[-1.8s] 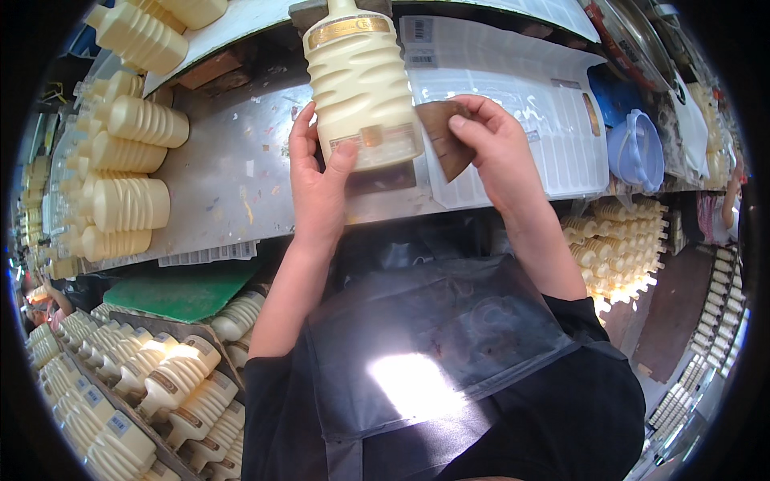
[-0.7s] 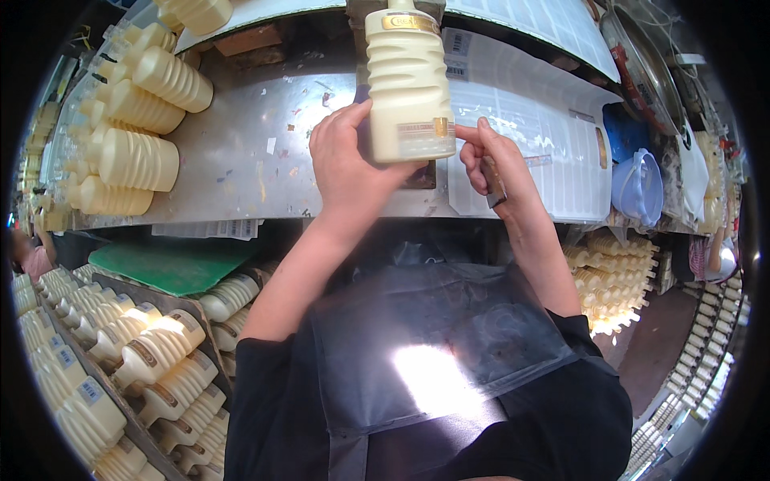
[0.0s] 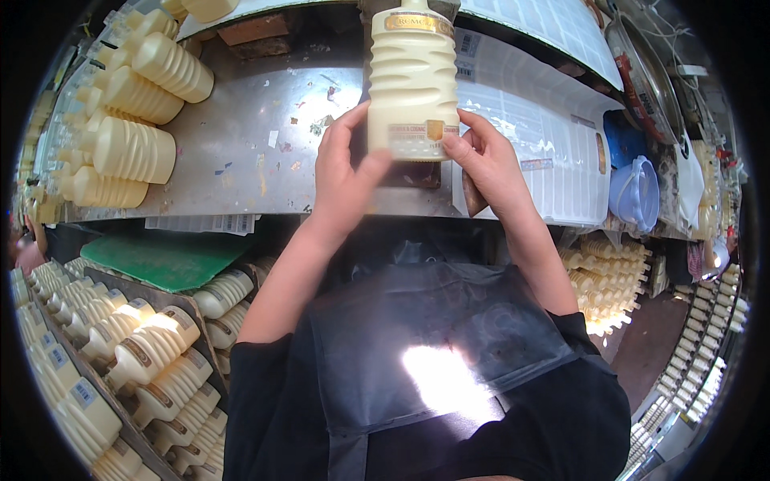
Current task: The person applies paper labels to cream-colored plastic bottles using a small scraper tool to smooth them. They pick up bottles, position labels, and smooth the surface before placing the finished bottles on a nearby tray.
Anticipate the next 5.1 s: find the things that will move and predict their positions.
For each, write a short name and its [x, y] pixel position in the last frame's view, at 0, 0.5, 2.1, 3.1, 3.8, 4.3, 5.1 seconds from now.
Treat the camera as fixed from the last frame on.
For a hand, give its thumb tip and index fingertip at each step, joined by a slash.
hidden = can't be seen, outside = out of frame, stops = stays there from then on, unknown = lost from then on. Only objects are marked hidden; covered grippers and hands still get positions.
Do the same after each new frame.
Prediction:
small brown scraper: [473, 192] [466, 194] [469, 193] [482, 205] [464, 198] [462, 199] [484, 130]
left hand: [395, 154]/[369, 108] [388, 129]/[369, 106] [370, 135]/[371, 107] [380, 158]/[352, 105] [372, 128]/[360, 98] [378, 125]/[367, 98] [380, 126]/[369, 96]
right hand: [440, 138]/[452, 117] [434, 139]/[451, 118] [438, 141]/[453, 118] [473, 165]/[440, 129] [442, 133]/[434, 124] [436, 141]/[436, 127] [494, 113]/[479, 104]

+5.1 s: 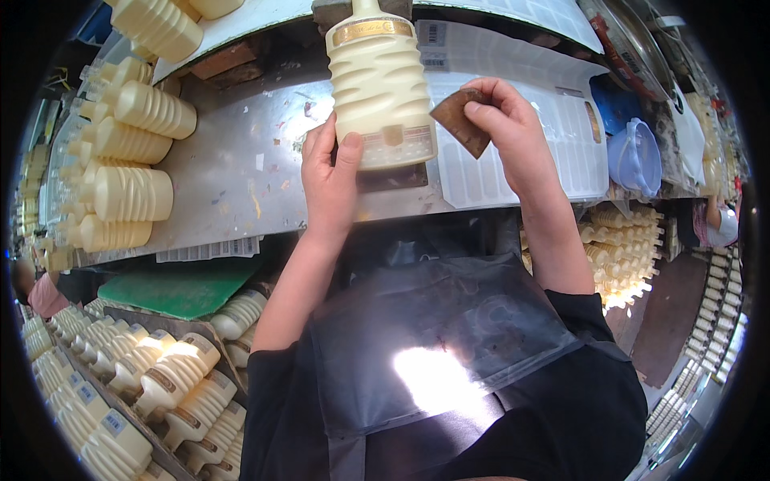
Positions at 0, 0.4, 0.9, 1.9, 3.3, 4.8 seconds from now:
small brown scraper: [461, 120] [398, 137] [425, 140] [450, 122] [398, 148] [401, 161]
left hand: [355, 135]/[342, 107] [355, 134]/[342, 108] [362, 135]/[338, 108] [367, 157]/[345, 113] [394, 160]/[361, 111] [373, 158]/[335, 121]
right hand: [467, 101]/[452, 95] [426, 156]/[412, 140] [432, 138]/[437, 106] [448, 129]/[458, 101] [427, 174]/[406, 160] [426, 162]/[417, 137]

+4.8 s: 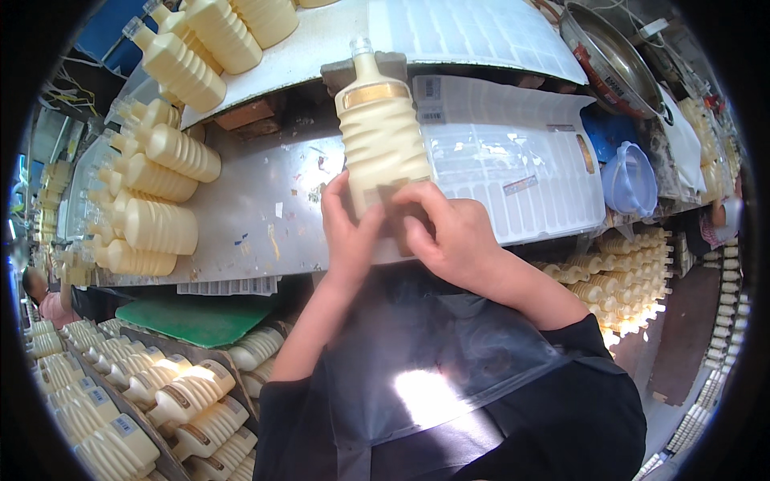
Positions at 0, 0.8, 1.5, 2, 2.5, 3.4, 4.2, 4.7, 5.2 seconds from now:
small brown scraper: [401, 210] [468, 184] [525, 242] [534, 273] [533, 250] [426, 141] [440, 132] [430, 141] [435, 140]
narrow label strip: [520, 185] [520, 185] [514, 189] [529, 216] [527, 215] [377, 103] stops
left hand: [378, 208]/[345, 174] [393, 206]/[360, 162] [382, 210]/[346, 165] [377, 210]/[349, 164] [355, 176]/[333, 144] [346, 96]/[349, 98] [375, 125]/[342, 99] [381, 126]/[346, 103] [383, 125]/[347, 103]
right hand: [422, 210]/[414, 189] [479, 170]/[466, 156] [537, 207]/[537, 188] [544, 234]/[543, 251] [529, 211]/[529, 219] [397, 92]/[404, 100] [398, 84]/[400, 93] [381, 97]/[402, 94] [384, 96]/[402, 95]

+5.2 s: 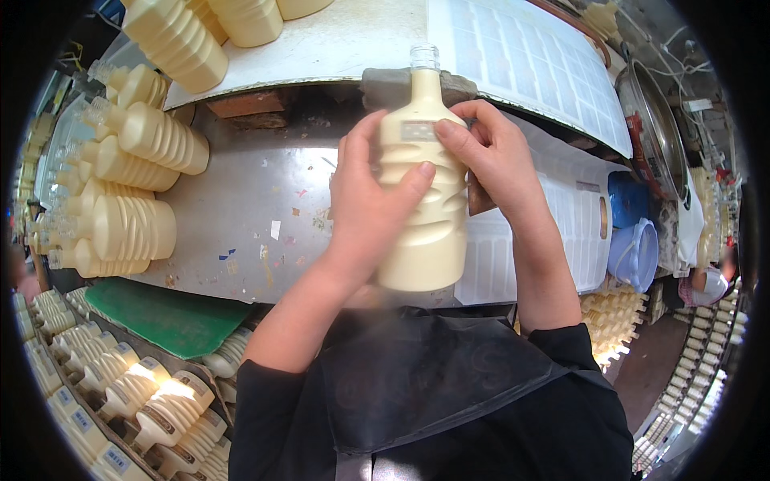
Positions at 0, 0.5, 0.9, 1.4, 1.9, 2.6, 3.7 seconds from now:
left hand: [428, 168]/[384, 120] [424, 168]/[381, 118] [400, 155]/[374, 109] [409, 132]/[391, 109] [398, 124]/[393, 111] [410, 125]/[388, 103] [418, 127]/[394, 105]
right hand: [437, 130]/[449, 124] [447, 125]/[451, 123] [470, 124]/[444, 121] [451, 129]/[438, 123] [456, 124]/[440, 119] [457, 131]/[444, 124] [478, 140]/[457, 119]

